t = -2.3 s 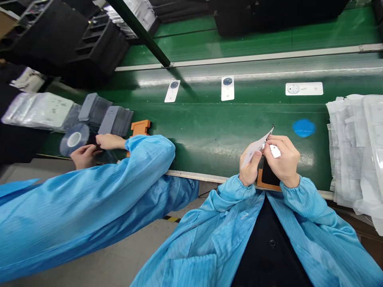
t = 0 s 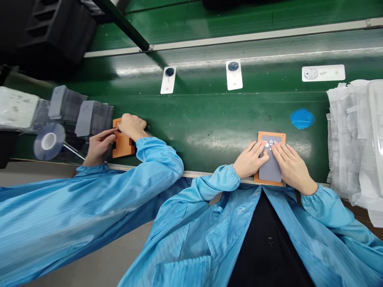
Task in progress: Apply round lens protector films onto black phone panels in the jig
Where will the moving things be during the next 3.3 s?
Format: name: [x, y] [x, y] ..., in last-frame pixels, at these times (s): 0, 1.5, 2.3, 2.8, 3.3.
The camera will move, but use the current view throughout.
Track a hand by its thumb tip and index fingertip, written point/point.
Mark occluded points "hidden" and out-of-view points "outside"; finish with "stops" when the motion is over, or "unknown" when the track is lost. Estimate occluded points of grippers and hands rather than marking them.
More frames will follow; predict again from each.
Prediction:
white phone back cover: [270, 159] [293, 101] [300, 84] [308, 87] [321, 88]
empty clear plastic tray with white sheet: [377, 136] [377, 136] [377, 136] [377, 136] outside
left hand: [262, 159]/[267, 154] [261, 134]/[254, 127] [252, 140]/[250, 137] [295, 92]/[300, 76] [314, 91]/[318, 80]
right hand: [279, 163]/[271, 147] [276, 109]/[284, 100] outside outside outside/[374, 218]

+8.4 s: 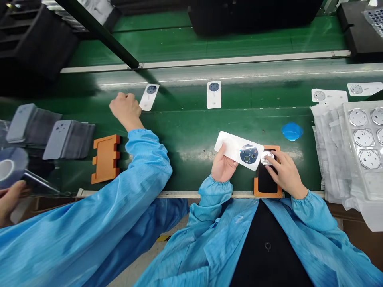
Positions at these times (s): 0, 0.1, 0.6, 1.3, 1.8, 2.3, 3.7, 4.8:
white phone back cover: [239, 151] [242, 150] [256, 152] [266, 154] [253, 150] [251, 146] [251, 151] [269, 171]
left hand: [225, 143]/[232, 136] [229, 143]/[235, 136] [258, 154]/[260, 151] [264, 162]/[267, 151] [251, 153]/[258, 146] [249, 151]/[257, 148] [252, 157]/[256, 148] [260, 169]/[267, 163]
right hand: [270, 164]/[267, 159] [269, 164]/[266, 158] [270, 158]/[270, 156] [273, 155]/[271, 156] [261, 160]/[261, 147] [270, 160]/[268, 161] [301, 141]/[302, 144] [276, 171]/[268, 156]

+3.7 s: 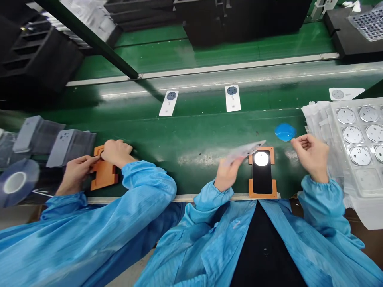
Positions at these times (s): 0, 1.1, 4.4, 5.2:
white phone back cover: [242, 152] [264, 173] hidden [319, 95]
white phone back cover: [233, 98] [233, 98] hidden [234, 152]
left hand: [243, 158]/[247, 149] [255, 171]/[262, 164] unknown
right hand: [292, 141]/[294, 144] [271, 171]/[262, 157] unknown

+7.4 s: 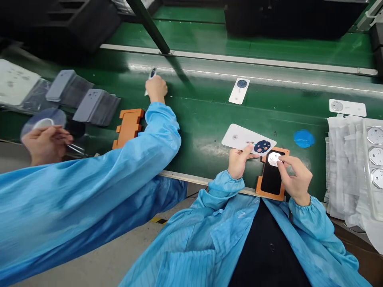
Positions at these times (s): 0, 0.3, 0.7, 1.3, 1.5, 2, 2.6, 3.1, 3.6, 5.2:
white phone back cover: [248, 141] [258, 147] [261, 148] [248, 138] [255, 145] [275, 172] [271, 175] [271, 174] [312, 164] [312, 104]
white phone back cover: [239, 90] [239, 90] [239, 90] [239, 90] [239, 90] [239, 90] [239, 90] [239, 90] [239, 90] [273, 94]
left hand: [253, 145]/[254, 144] [260, 150]/[264, 146] [264, 154]/[268, 149] [247, 138]/[248, 133] [257, 149]/[261, 140] [270, 172]/[279, 167] [266, 169]/[270, 164] [262, 176]/[269, 170] [282, 165]/[279, 158] [244, 140]/[243, 142]
right hand: [278, 162]/[275, 159] [271, 150]/[270, 151] [276, 149]/[272, 150] [307, 143]/[308, 145] [314, 148]/[313, 148] [289, 173]/[279, 164] [282, 173]/[275, 159] [283, 183]/[276, 165] [311, 170]/[305, 161] [261, 107]/[276, 98]

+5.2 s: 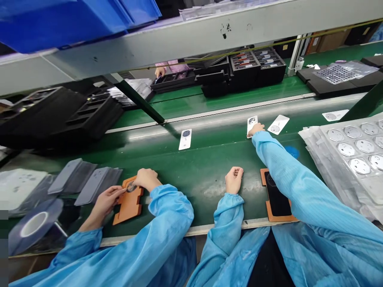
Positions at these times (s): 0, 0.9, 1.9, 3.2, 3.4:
white phone back cover: [252, 126] [250, 169] [233, 167] [248, 168] [263, 168]
round camera lens piece: hidden [372, 168] [347, 164] [274, 176] [278, 176]
left hand: [242, 169]/[242, 171] [257, 178]/[254, 177] [248, 173]/[242, 171] [255, 171]/[251, 167] [262, 172]/[263, 167]
right hand: [247, 138]/[256, 128] [368, 171]/[366, 163] [346, 166]/[348, 161] [279, 177]/[275, 176] [272, 170]/[270, 170]

